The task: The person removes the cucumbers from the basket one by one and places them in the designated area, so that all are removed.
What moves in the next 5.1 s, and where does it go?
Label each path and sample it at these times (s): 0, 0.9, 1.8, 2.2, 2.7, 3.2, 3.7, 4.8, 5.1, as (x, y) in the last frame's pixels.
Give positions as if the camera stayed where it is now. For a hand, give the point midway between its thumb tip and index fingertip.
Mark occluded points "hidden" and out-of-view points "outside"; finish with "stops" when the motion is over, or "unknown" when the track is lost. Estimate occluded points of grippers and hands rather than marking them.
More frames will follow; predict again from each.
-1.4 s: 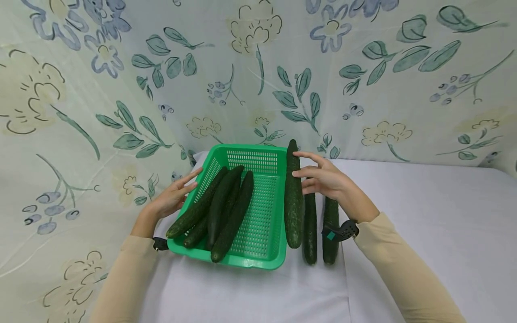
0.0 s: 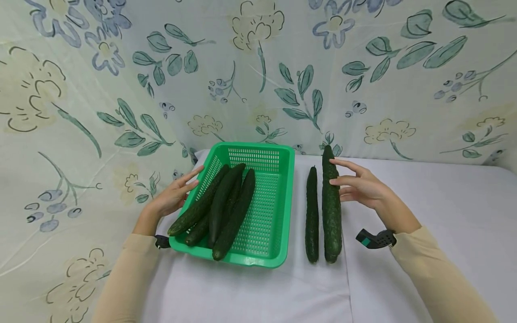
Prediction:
dark green cucumber: (331, 205) (353, 212) stops
right hand: (336, 170) (358, 182) (361, 187) (361, 189) (359, 191) (359, 191) (361, 191) (362, 170) (352, 158)

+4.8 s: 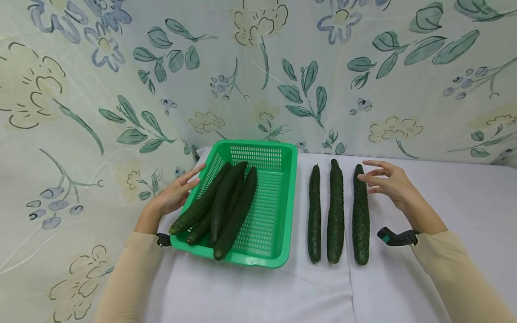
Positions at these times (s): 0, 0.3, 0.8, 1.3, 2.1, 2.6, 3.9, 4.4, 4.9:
right hand: (366, 169) (356, 157) (331, 144) (298, 142) (254, 162) (249, 170) (246, 188) stops

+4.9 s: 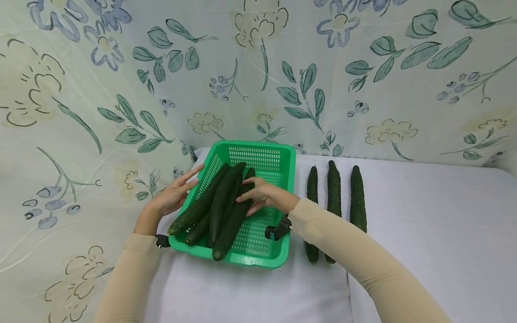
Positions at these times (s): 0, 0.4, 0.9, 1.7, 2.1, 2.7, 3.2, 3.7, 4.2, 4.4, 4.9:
long bumpy cucumber: (236, 214) (237, 215) (236, 214) (242, 207) (253, 204) (263, 198) (279, 195) (297, 192) (314, 192) (321, 192) (338, 194)
right hand: (243, 191) (244, 190) (242, 189) (247, 179) (256, 173) (267, 167) (282, 163) (301, 159) (318, 161) (325, 161) (343, 162)

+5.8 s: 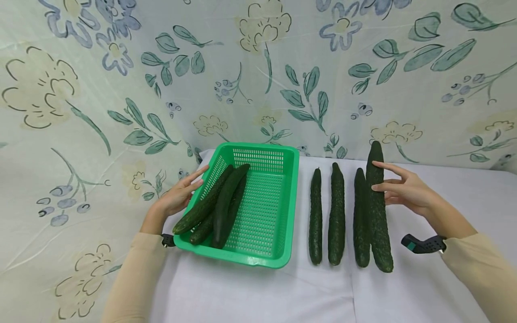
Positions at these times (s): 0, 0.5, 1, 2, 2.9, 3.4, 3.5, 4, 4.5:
long bumpy cucumber: (376, 207) (392, 215) (398, 219) (395, 219) (391, 218) (389, 218) (389, 219) (384, 219) (385, 218)
right hand: (380, 173) (394, 181) (399, 186) (391, 190) (385, 191) stops

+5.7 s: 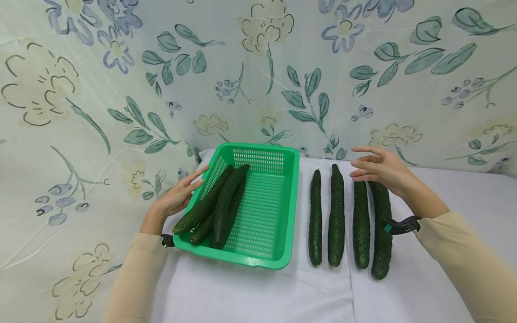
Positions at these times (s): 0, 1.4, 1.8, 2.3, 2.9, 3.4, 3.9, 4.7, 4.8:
smooth curved cucumber: (222, 203) (222, 203) (222, 203) (222, 203) (222, 203) (223, 202) (229, 202) (244, 194) (247, 193)
right hand: (358, 155) (263, 160) (247, 167) (235, 173) (232, 176) (232, 177) (235, 174) (248, 161) (250, 161)

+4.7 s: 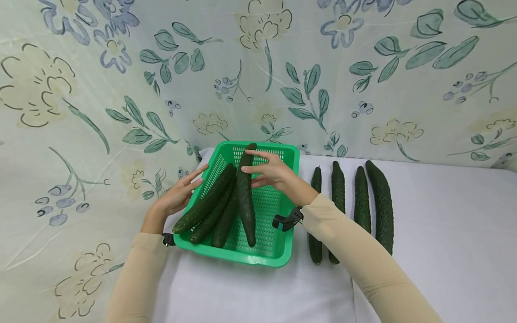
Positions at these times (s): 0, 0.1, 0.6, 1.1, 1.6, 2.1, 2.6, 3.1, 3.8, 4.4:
smooth curved cucumber: (244, 193) (247, 192) (262, 193) (279, 195) (293, 196) (311, 198) (337, 200) (369, 201) (403, 210) (414, 219)
right hand: (248, 160) (249, 159) (265, 157) (284, 159) (298, 160) (316, 161) (343, 164) (376, 166) (409, 176) (415, 184)

